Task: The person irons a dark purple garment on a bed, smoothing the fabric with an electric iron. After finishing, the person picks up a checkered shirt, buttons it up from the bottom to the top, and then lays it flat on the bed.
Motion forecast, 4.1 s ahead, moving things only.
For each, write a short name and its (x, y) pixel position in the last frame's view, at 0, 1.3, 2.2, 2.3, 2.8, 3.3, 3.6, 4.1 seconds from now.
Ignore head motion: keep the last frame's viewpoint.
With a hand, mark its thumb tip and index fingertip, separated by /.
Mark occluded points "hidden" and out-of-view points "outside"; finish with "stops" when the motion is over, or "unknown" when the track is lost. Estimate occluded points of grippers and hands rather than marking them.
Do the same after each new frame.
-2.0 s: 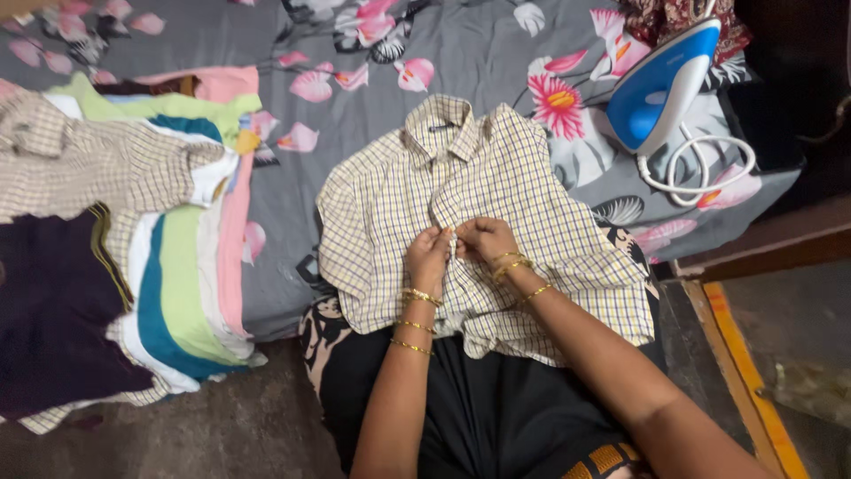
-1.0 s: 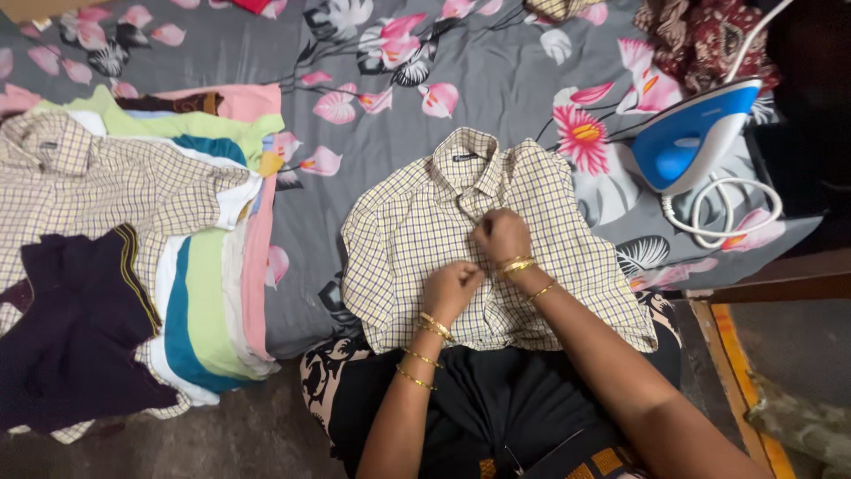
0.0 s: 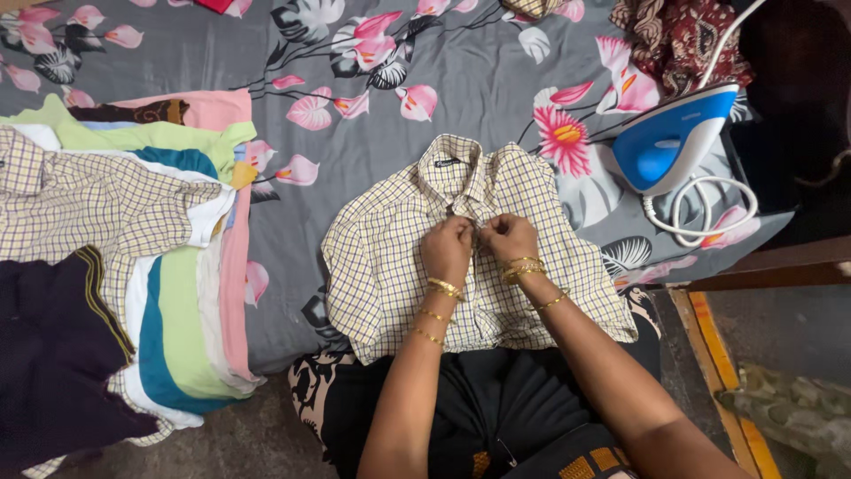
left hand: (470, 228)/(467, 224) (462, 243)/(461, 240) (465, 242)/(461, 241) (466, 242)/(464, 240) (461, 240)/(469, 247) (463, 248)/(463, 238) stops
right hand: (485, 228)/(487, 231) (481, 249)/(476, 246) (473, 255)/(478, 253) (473, 255)/(479, 252) (472, 257)/(478, 250) (469, 261)/(482, 249) (473, 255)/(480, 250) (480, 251)/(478, 249)

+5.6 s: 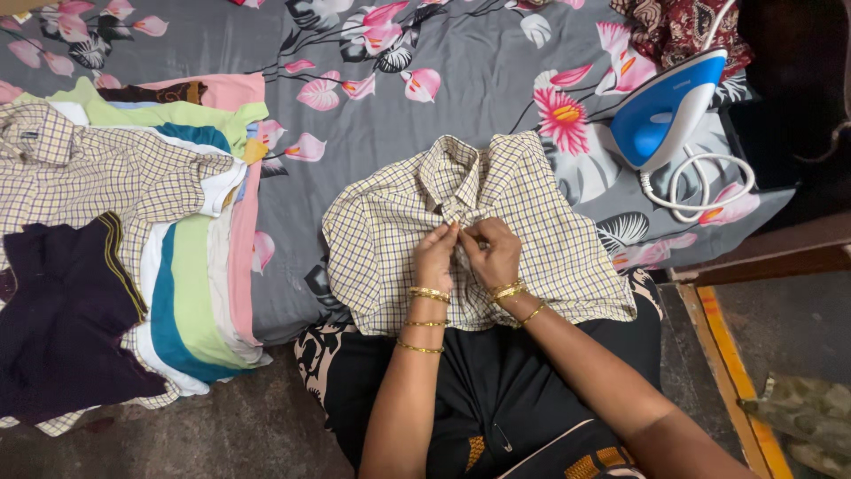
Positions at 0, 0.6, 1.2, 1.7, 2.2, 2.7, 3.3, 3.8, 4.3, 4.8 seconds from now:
yellow and navy checkered shirt: (468, 245) (467, 245) (459, 241) (438, 176) (431, 185) (436, 267) (436, 228) (424, 300) (452, 353) (455, 253)
left hand: (455, 227)/(455, 225) (428, 216)/(422, 215) (297, 199)/(292, 199) (142, 114)/(142, 115) (2, 124)/(13, 109) (12, 267)/(36, 244) outside outside (91, 305)/(83, 286) (231, 268)/(232, 263)
right hand: (464, 232)/(471, 233) (498, 204)/(497, 205) (546, 128)/(553, 123) outside outside (689, 232)/(663, 166) outside outside (839, 51)/outside (729, 121)/(725, 113)

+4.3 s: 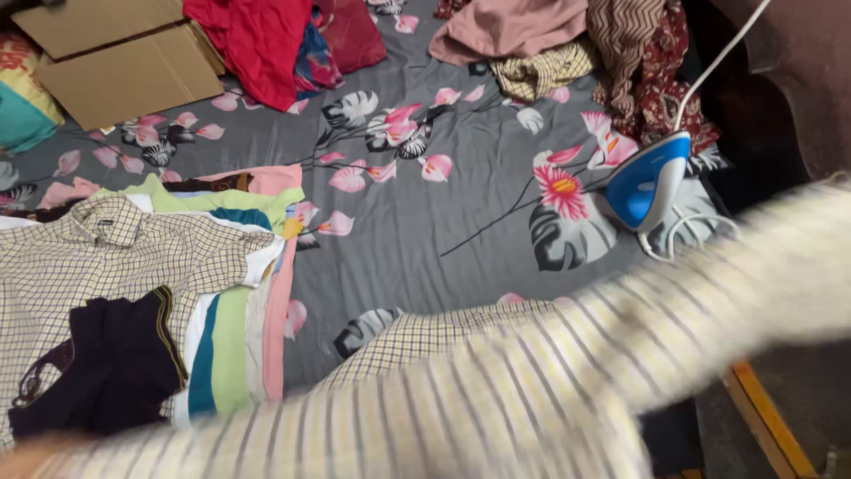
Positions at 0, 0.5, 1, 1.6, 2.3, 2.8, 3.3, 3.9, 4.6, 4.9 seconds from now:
yellow and navy checkered shirt: (465, 392) (465, 305) (465, 301) (450, 252) (465, 254) (474, 282) (474, 291) (468, 285) (468, 285) (459, 289)
left hand: (152, 360)/(145, 344) (264, 328)/(264, 324) (248, 283)/(239, 282) (356, 284)/(325, 280) (368, 357)/(370, 366) (374, 402)/(373, 405) (389, 446)/(365, 434) (461, 398)/(458, 355) (335, 290)/(310, 291) (316, 269)/(316, 281)
right hand: (757, 121)/(764, 104) (691, 177)/(687, 170) (620, 183)/(633, 171) (542, 218)/(561, 199) (592, 310)/(595, 317) (641, 329)/(636, 323) (637, 373)/(649, 358) (510, 332)/(510, 305) (500, 268)/(504, 235) (491, 245)/(502, 216)

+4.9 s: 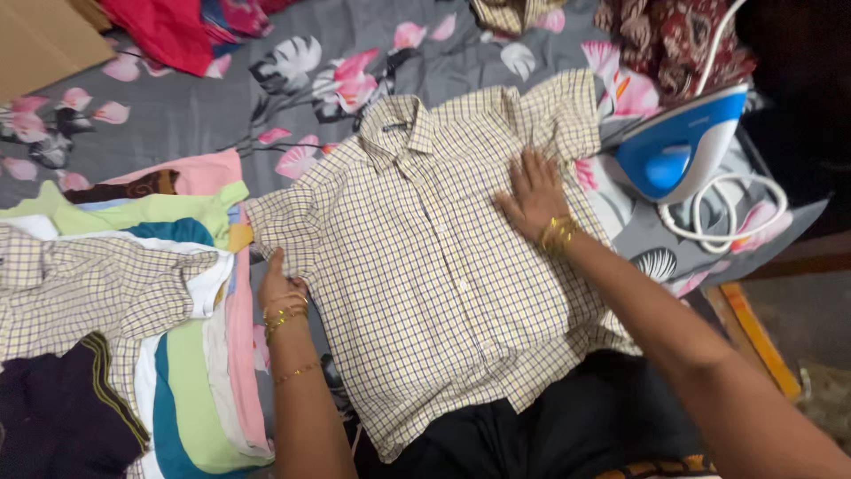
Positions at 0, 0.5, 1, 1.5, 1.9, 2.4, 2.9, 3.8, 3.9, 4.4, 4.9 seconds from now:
yellow and navy checkered shirt: (449, 259) (446, 251) (447, 254) (438, 249) (437, 246) (441, 245) (435, 244) (437, 248) (437, 248) (444, 240) (444, 240)
left hand: (279, 251)/(283, 260) (247, 282)/(211, 292) (261, 232)/(229, 249) (221, 255)/(179, 255) (367, 202)/(362, 183) (413, 142)/(402, 135) (387, 142)/(367, 141) (400, 178)/(390, 181) (399, 179)/(387, 177) (426, 260)/(378, 233) (421, 299)/(369, 268)
right hand: (485, 211)/(496, 171) (451, 199)/(449, 165) (446, 151)/(457, 118) (451, 130)/(464, 100) (431, 171)/(431, 152) (422, 199)/(427, 165) (415, 203)/(411, 168) (421, 229)/(412, 211) (421, 227)/(409, 208) (460, 226)/(461, 191) (494, 304)/(475, 257)

